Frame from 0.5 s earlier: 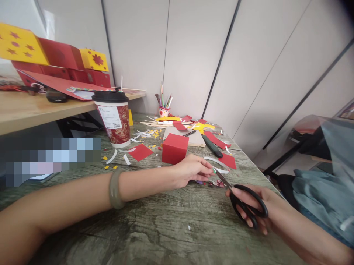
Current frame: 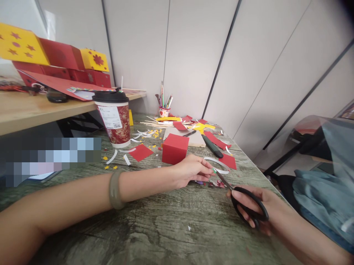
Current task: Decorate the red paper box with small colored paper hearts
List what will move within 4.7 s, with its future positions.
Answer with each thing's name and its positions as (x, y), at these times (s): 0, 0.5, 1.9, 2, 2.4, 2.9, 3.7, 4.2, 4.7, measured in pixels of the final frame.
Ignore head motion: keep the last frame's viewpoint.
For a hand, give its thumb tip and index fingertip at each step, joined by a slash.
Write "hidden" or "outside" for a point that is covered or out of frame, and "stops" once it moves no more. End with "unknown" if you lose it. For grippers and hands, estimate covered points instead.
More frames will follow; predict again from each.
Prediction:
black-handled scissors: (241, 198) (249, 197) (247, 197) (246, 198) (229, 208) stops
small green paper heart: (215, 171) (219, 169) (218, 168) (218, 166) (220, 162) (219, 163) (216, 163) stops
left hand: (214, 172)/(214, 169) (218, 170)/(217, 167) (219, 165)/(219, 167) (218, 166)/(218, 164) (221, 165)/(216, 162) (214, 163)/(217, 165) (211, 165)/(215, 168) (210, 166)/(213, 168) (210, 165)/(212, 167)
right hand: (228, 195)/(239, 208) (238, 186)/(232, 197) (233, 194)/(240, 203) (235, 197)/(238, 196) (245, 182)/(244, 176) (234, 171)/(226, 168) (226, 167)/(221, 161) (226, 167)/(221, 166) (225, 165)/(218, 163)

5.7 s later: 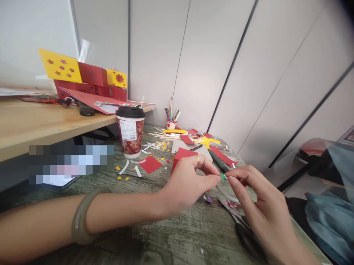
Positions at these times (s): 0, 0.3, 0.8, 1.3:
left hand: (221, 178)/(218, 178) (219, 182)/(218, 181) stops

